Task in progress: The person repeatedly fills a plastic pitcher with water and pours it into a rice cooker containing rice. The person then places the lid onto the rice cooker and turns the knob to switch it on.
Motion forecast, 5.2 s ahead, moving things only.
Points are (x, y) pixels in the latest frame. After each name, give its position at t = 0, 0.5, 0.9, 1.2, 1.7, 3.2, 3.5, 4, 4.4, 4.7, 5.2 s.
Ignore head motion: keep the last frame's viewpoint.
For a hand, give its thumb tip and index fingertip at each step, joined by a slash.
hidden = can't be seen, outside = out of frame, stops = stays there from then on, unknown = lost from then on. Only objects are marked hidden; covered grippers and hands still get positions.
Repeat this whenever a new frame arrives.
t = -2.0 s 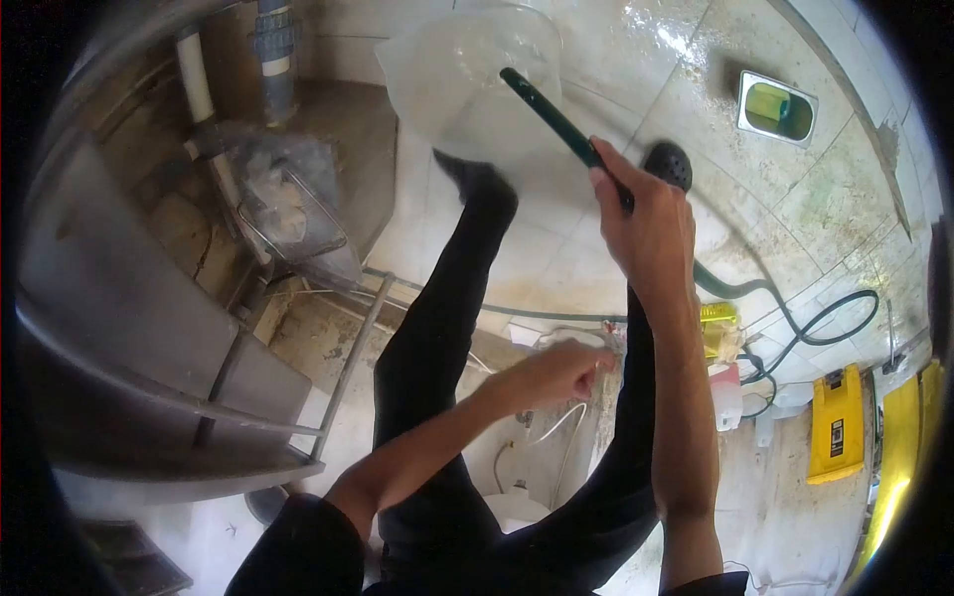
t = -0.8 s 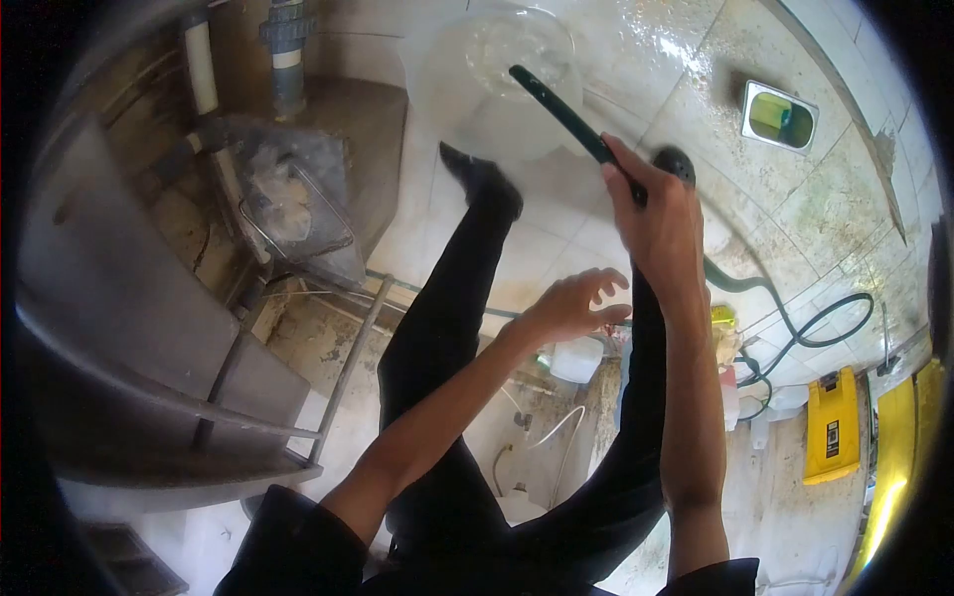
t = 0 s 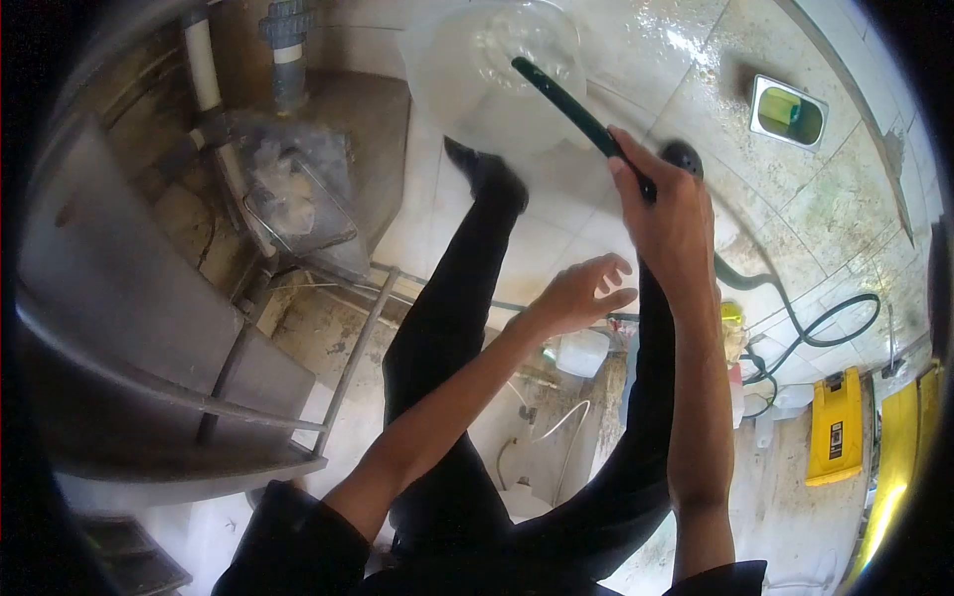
green water hose: (599, 137) (601, 134) (598, 135) (595, 135) (596, 135) (597, 136) (704, 53) (662, 228) stops
left hand: (631, 295)/(626, 273) (629, 292)/(625, 269) (627, 291)/(621, 268) (627, 291)/(621, 268) (626, 289)/(620, 266) (623, 290)/(617, 267) (609, 276)/(606, 253) unknown
right hand: (624, 168)/(622, 136) (625, 167)/(623, 134) (621, 165)/(621, 136) (619, 162)/(620, 135) (618, 162)/(620, 133) (626, 166)/(626, 138) (733, 107)/(725, 72) (724, 132)/(724, 103) (601, 449)/(614, 417) (581, 484)/(591, 467) (496, 431)/(512, 404)

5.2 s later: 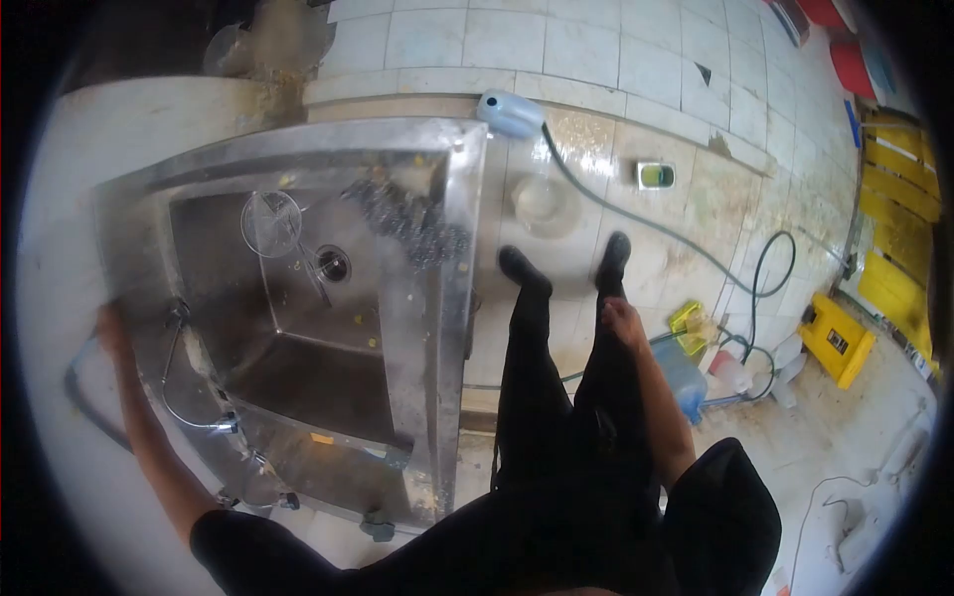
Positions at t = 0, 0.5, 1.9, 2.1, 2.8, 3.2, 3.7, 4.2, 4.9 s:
translucent plastic pitcher: (544, 204) (544, 204) (807, 342) (812, 330) (870, 284) (912, 277) (915, 288) (912, 329) (911, 381)
yellow plastic strip curtain: (899, 223) (899, 223) (899, 223) (899, 223) (899, 223) (933, 263) hidden hidden hidden
yellow water valve handle: (109, 310) (180, 272) hidden hidden hidden hidden hidden hidden hidden
left hand: (114, 312)/(105, 305) (524, 403)/(519, 396) (856, 135)/(852, 127) (920, 199)/(917, 196) (930, 245)/(930, 245) (934, 281)/(933, 282) unknown
right hand: (608, 306)/(606, 301) (573, 224)/(588, 219) (798, 353)/(792, 354) (810, 341)/(806, 341) (873, 288)/(869, 284) (911, 285)/(908, 285) (914, 296)/(913, 295) (914, 334)/(914, 331) (915, 387)/(914, 387)

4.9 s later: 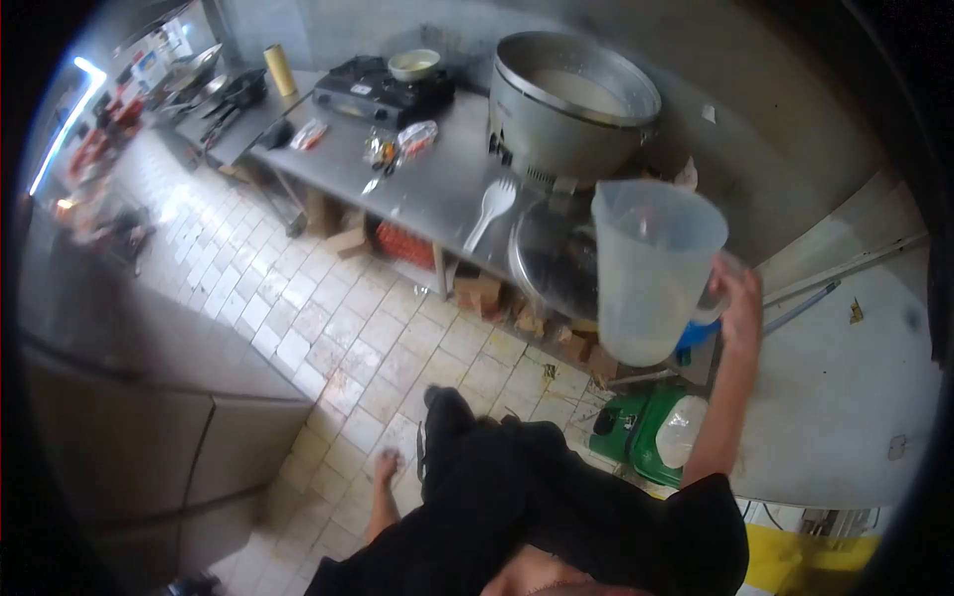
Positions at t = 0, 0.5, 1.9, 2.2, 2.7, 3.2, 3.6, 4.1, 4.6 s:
translucent plastic pitcher: (654, 270) (647, 93) (645, 67) (633, 51) (669, 77) (523, 257) (734, 244) (744, 224) (724, 255)
left hand: (396, 449)/(398, 452) (355, 330)/(360, 334) (381, 298)/(383, 304) (382, 322)/(385, 329) (362, 347)/(365, 355) (326, 309)/(330, 314) (347, 311)/(348, 317) (402, 323)/(402, 324) (380, 376)/(379, 382)
right hand: (718, 262)/(715, 261) (666, 30)/(686, 47) (622, 37)/(645, 34) (595, 35)/(613, 22) (665, 8)/(686, 17) (619, 203)/(630, 230) (864, 257)/(855, 258) (785, 221)/(780, 232) (726, 269)/(733, 274)

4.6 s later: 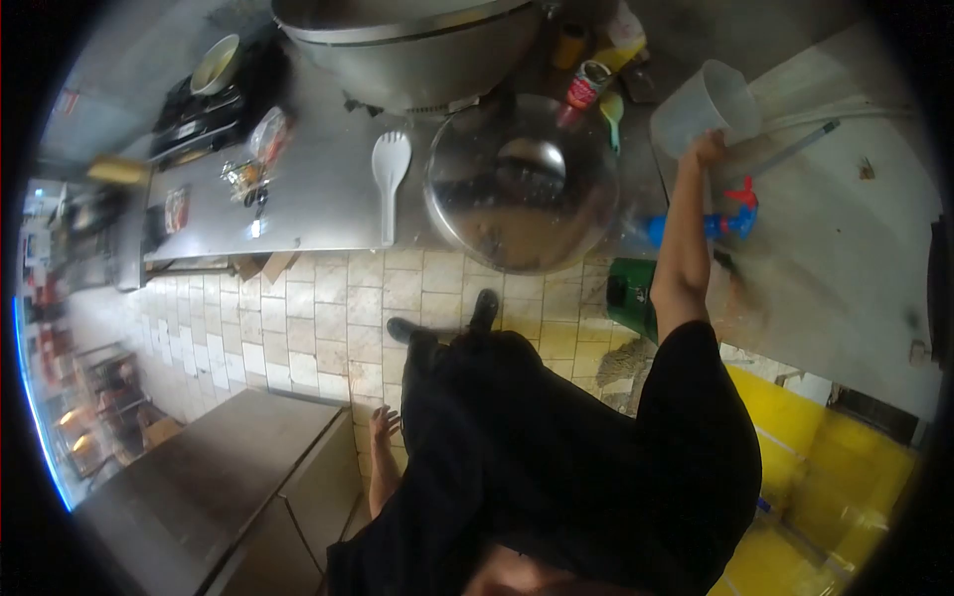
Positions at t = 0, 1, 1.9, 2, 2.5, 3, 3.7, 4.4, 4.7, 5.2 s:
round metal rice cooker lid: (522, 182) (551, 215) outside outside outside (267, 7) stops
left hand: (385, 405)/(388, 405) (351, 388)/(354, 388) (311, 347)/(317, 347) (315, 352)/(322, 353) (258, 302)/(268, 302) (312, 132)/(313, 129) (347, 111)/(346, 108) (346, 109)/(342, 111) (345, 111)/(343, 109) (344, 104)/(352, 114)
right hand: (707, 128)/(717, 131) (557, 243)/(587, 219) outside outside outside (296, 231)/(304, 235) (385, 337)/(382, 346) stops

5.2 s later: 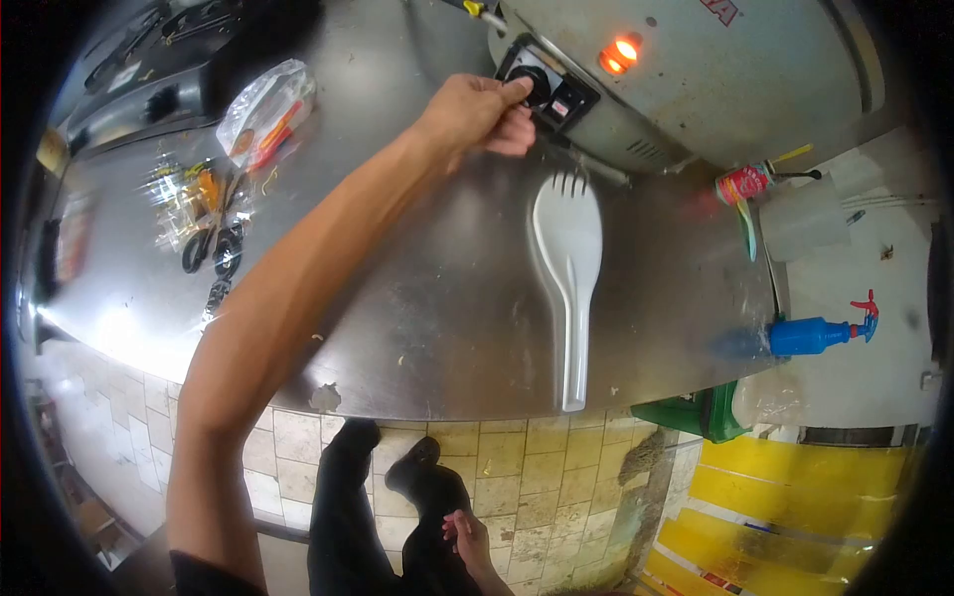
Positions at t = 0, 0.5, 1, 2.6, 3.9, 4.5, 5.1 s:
left hand: (524, 77)/(525, 108) (556, 106)/(524, 127) (539, 102)/(504, 75) unknown

